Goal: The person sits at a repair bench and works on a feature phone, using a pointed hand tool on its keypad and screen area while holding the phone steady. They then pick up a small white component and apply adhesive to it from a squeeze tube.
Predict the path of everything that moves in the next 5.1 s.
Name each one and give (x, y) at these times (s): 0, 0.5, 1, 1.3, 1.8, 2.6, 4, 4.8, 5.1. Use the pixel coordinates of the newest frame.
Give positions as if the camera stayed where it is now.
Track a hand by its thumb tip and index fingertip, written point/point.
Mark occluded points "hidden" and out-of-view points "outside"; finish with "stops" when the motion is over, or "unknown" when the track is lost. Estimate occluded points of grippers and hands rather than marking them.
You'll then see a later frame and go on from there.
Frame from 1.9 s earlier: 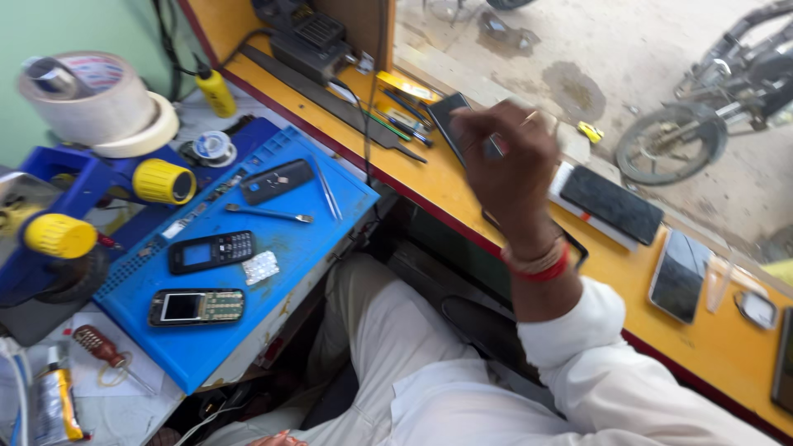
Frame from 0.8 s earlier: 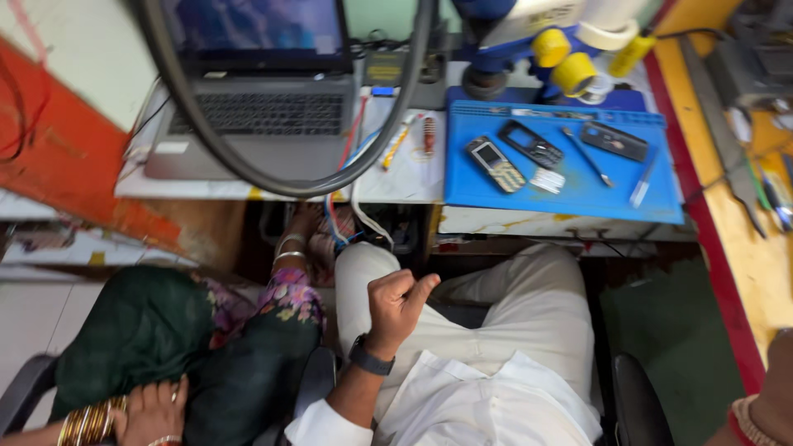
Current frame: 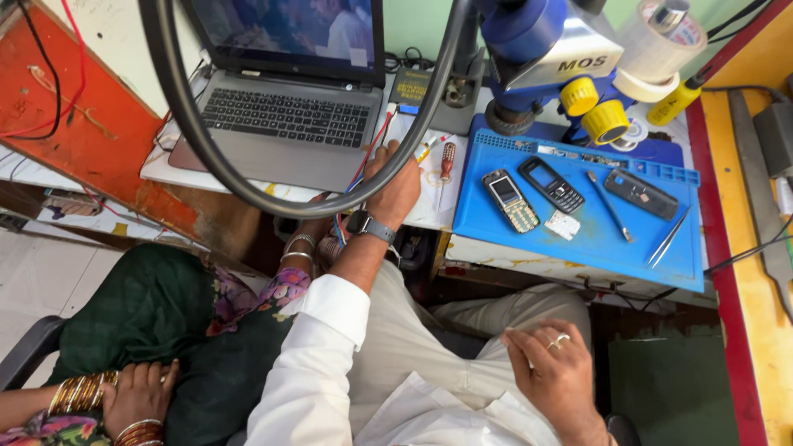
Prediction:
yellow and silver glue tube: (421, 154) (494, 292) (501, 306) (506, 301) (516, 303) (511, 304) (534, 313) (518, 317) (524, 312)
white glue tube cap: (439, 140) (499, 254) (504, 271) (514, 263) (520, 268) (510, 266) (512, 300) (494, 305) (502, 299)
left hand: (416, 166)/(406, 161) (486, 298)/(500, 282) (497, 323)/(502, 305) (498, 323)/(502, 303) (508, 336)/(512, 314) (502, 327)/(499, 329) (506, 293)/(522, 288) (506, 317)/(482, 306) (509, 306)/(502, 300)
right hand: (503, 335)/(510, 334) (499, 339)/(508, 314) (514, 355)/(506, 341) (508, 342)/(512, 341) (514, 336)/(517, 333) (523, 345)/(523, 330) (543, 323)/(536, 316) (525, 326)/(515, 315) (531, 321)/(519, 311)

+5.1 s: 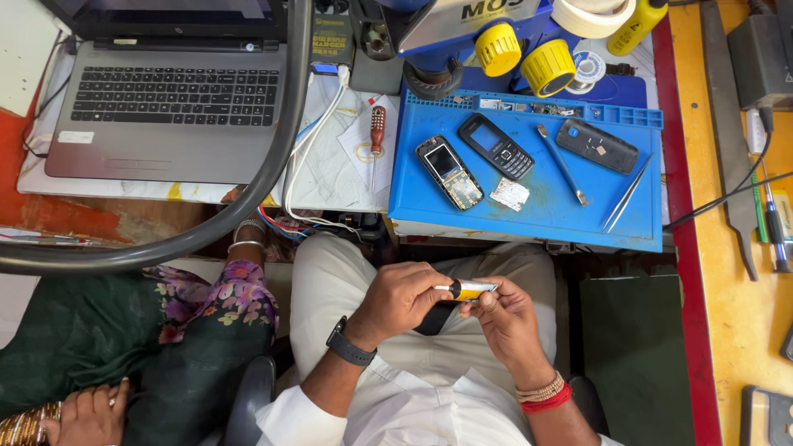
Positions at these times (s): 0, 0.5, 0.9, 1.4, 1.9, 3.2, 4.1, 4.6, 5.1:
yellow and silver glue tube: (472, 291) (470, 293) (491, 286) (494, 285) (490, 280) (583, 267) (579, 216) (571, 220) (567, 221)
white glue tube cap: (441, 289) (438, 291) (405, 270) hidden hidden (347, 168) stops
small white keypad membrane: (509, 195) (509, 195) (509, 195) (509, 195) (509, 195) (503, 238) (515, 190) (515, 198) (518, 199)
left hand: (453, 292)/(444, 285) (452, 298)/(441, 289) (408, 271)/(405, 264) (357, 169)/(360, 160) (359, 174)/(352, 153) (493, 255)/(509, 245) (523, 200)/(526, 190) stops
right hand: (484, 294)/(473, 284) (482, 296)/(472, 287) (503, 294)/(493, 283) (507, 291)/(495, 281) (504, 284)/(491, 277) (599, 280)/(591, 264) (587, 229)/(600, 219) (578, 232)/(594, 223) (576, 231)/(590, 227)

